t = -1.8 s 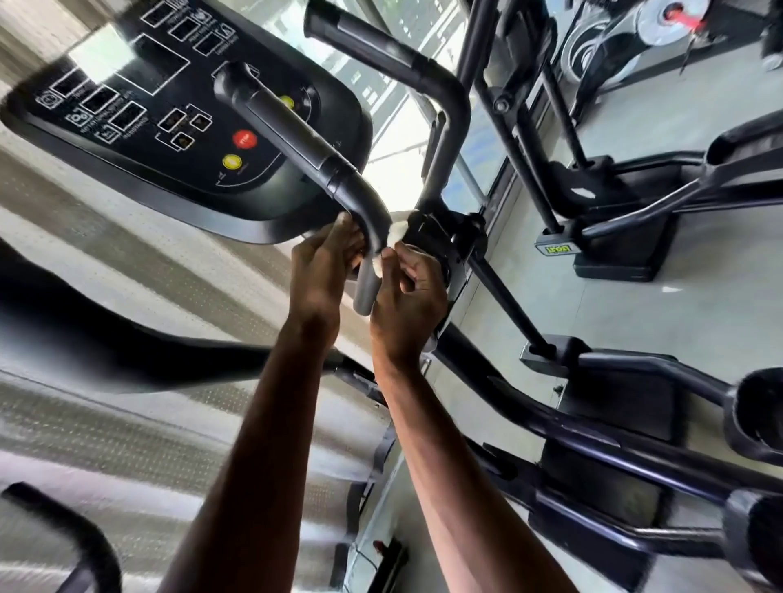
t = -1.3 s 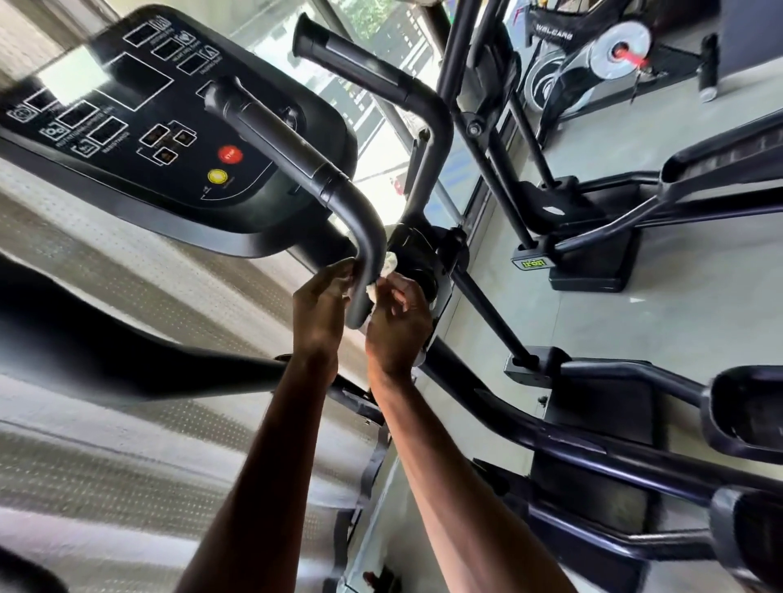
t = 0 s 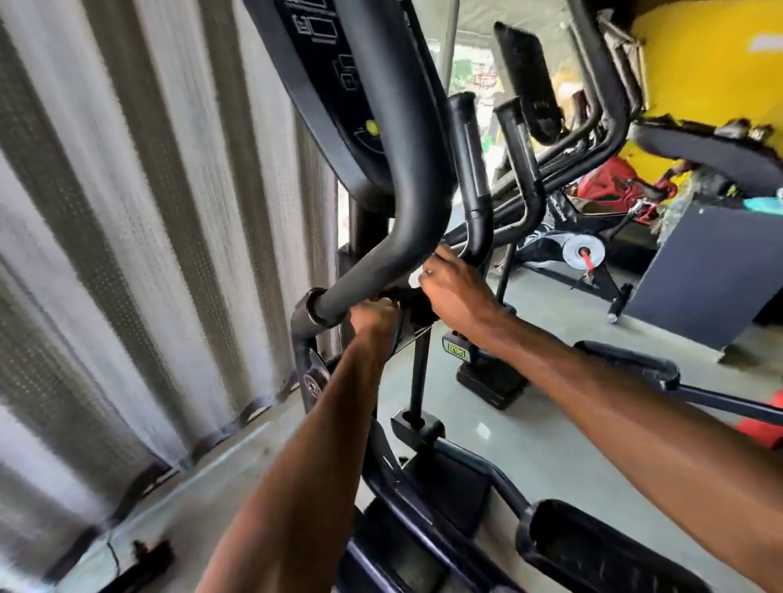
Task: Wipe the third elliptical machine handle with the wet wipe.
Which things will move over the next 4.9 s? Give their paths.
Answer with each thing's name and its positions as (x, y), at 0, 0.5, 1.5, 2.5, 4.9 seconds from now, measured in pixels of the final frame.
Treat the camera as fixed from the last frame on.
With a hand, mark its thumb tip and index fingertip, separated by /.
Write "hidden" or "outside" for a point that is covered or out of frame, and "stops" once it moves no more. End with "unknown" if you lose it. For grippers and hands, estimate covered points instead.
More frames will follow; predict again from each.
white wet wipe: (417, 278) (388, 295) (379, 306) (426, 281) hidden
left hand: (387, 297)/(386, 288) (391, 317)/(383, 305) (384, 325)/(378, 309) (392, 312)/(390, 299) unknown
right hand: (439, 287)/(430, 287) (392, 282)/(395, 279) (384, 288)/(394, 292) (435, 273)/(439, 273) unknown

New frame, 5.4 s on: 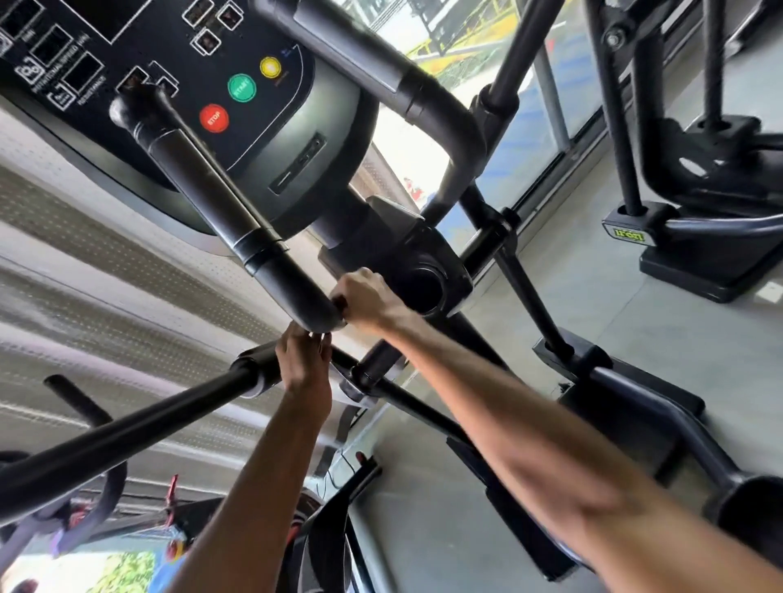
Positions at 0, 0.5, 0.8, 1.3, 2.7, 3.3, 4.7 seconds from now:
white wet wipe: hidden (348, 307) (347, 307) (346, 331) (336, 329) (211, 500) outside

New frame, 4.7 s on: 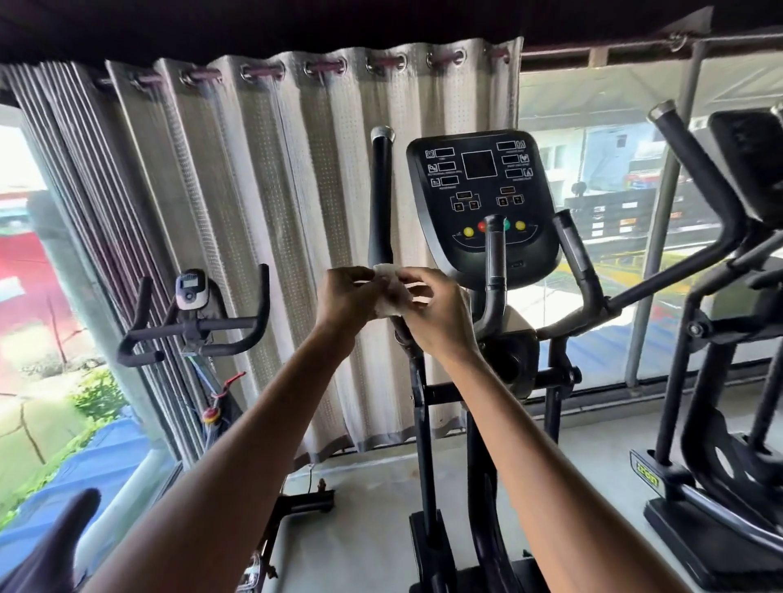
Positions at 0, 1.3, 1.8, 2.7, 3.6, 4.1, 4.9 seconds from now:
white wet wipe: (389, 291) (374, 196) (370, 146) (371, 152) (368, 156) (366, 222) (372, 168)
left hand: (389, 278)/(384, 278) (371, 227)/(380, 218) (370, 230)/(383, 226) (369, 228)/(383, 230) (367, 239)/(388, 249) (369, 249)/(389, 256) (378, 185)/(386, 193)
right hand: (388, 285)/(396, 274) (382, 194)/(380, 187) (377, 139)/(376, 131) (382, 149)/(380, 139) (373, 157)/(370, 153) (372, 219)/(368, 223) (375, 163)/(373, 162)

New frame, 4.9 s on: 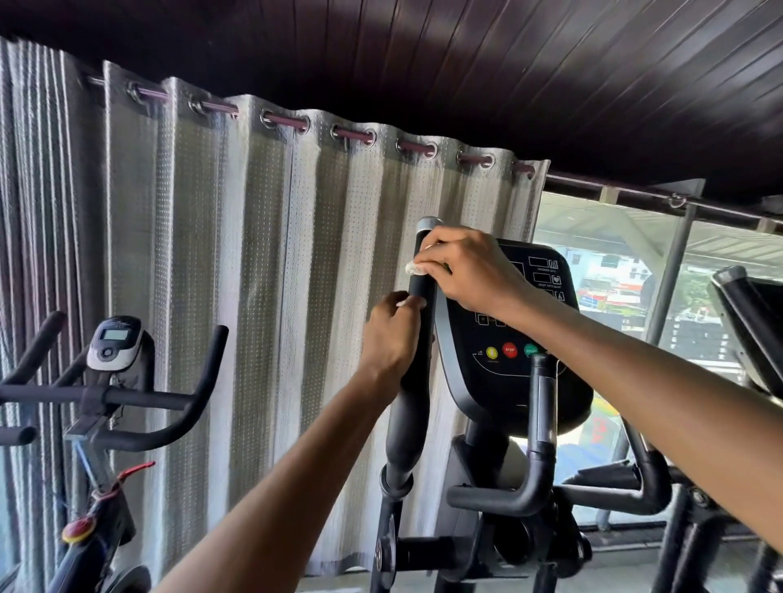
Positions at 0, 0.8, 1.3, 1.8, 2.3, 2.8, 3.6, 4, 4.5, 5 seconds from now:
white wet wipe: (416, 268) (436, 274) (431, 227) (409, 235) (410, 251) (415, 261) (399, 321) (399, 333) (399, 338) (403, 345)
left hand: (429, 298)/(431, 307) (429, 286)/(427, 278) (427, 288)/(434, 286) (419, 288)/(425, 279) (415, 299)/(420, 294) (400, 358)/(422, 370) (404, 372)/(421, 391) (410, 381)/(425, 390) (403, 383)/(423, 382) (403, 384)/(411, 376)
right hand: (422, 263)/(419, 261) (425, 264)/(422, 258) (435, 231)/(436, 223) (415, 220)/(416, 217) (421, 243)/(418, 237) (420, 261)/(420, 251) (404, 312)/(395, 308) (407, 325)/(397, 328) (404, 329)/(398, 332) (411, 337)/(400, 332)

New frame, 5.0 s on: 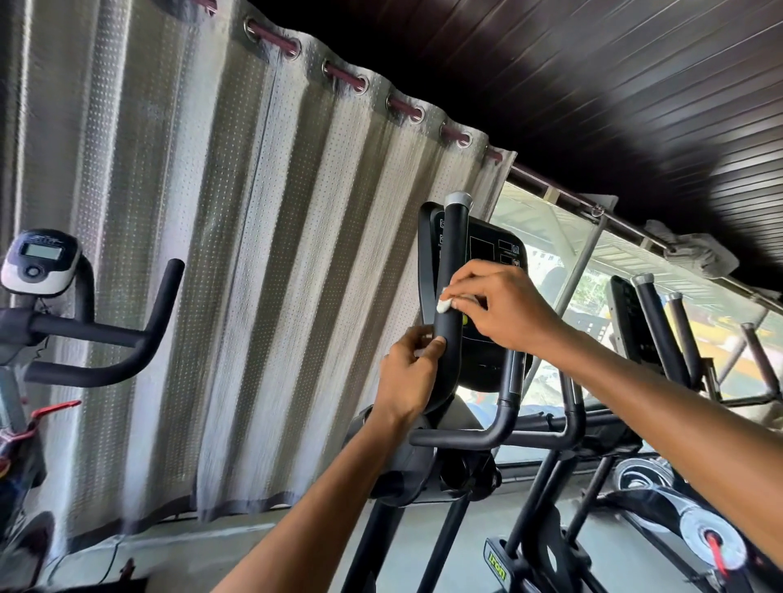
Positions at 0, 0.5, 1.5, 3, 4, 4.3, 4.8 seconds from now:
white wet wipe: (445, 304) (451, 328) (564, 395) (497, 330) (454, 281) (443, 271) (434, 257)
left hand: (439, 338)/(442, 332) (433, 320)/(435, 322) (561, 450)/(544, 381) (485, 319)/(478, 319) (425, 327)/(444, 318) (425, 337)/(441, 342) (423, 350)/(438, 355)
right hand: (454, 299)/(444, 293) (470, 338)/(469, 317) (585, 364)/(591, 370) (500, 324)/(525, 296) (466, 294)/(456, 294) (460, 275)/(450, 268) (443, 256)/(439, 256)

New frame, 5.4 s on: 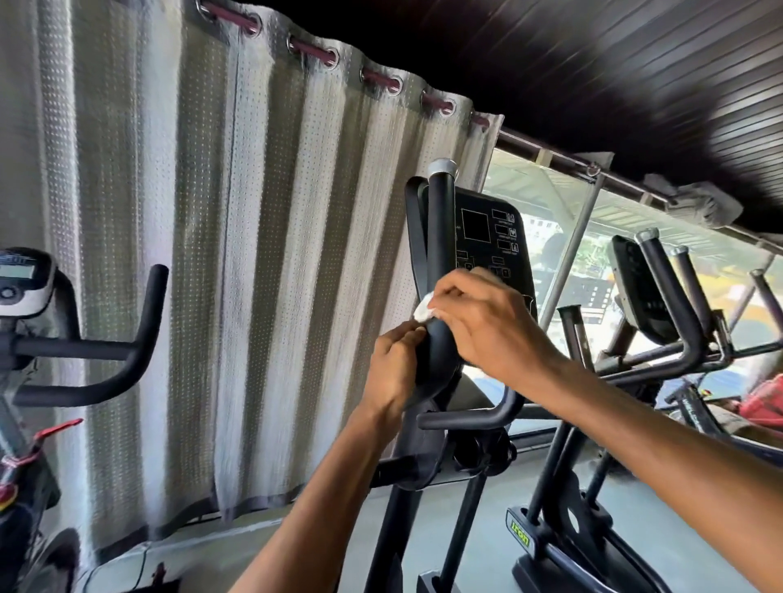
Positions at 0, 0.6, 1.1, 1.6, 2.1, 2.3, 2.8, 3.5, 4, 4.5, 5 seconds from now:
white wet wipe: (425, 308) (453, 272) (447, 226) (444, 188) (460, 311) (467, 297) (447, 286) (416, 267) (414, 353) (423, 344) (415, 361)
left hand: (422, 334)/(439, 340) (426, 328)/(437, 345) (456, 306)/(447, 314) (473, 304)/(445, 323) (426, 330)/(451, 331) (425, 340)/(460, 351) (426, 343)/(448, 354) (437, 363)/(438, 381) (439, 394)/(433, 375) (428, 408)/(424, 382) (425, 410)/(424, 378)
right hand: (448, 308)/(438, 309) (468, 280)/(464, 271) (452, 216)/(447, 218) (451, 183)/(440, 188) (467, 316)/(463, 307) (473, 312)/(465, 304) (456, 287)/(448, 284) (426, 270)/(423, 275) (435, 346)/(423, 346) (431, 365)/(424, 367) (437, 373)/(425, 361)

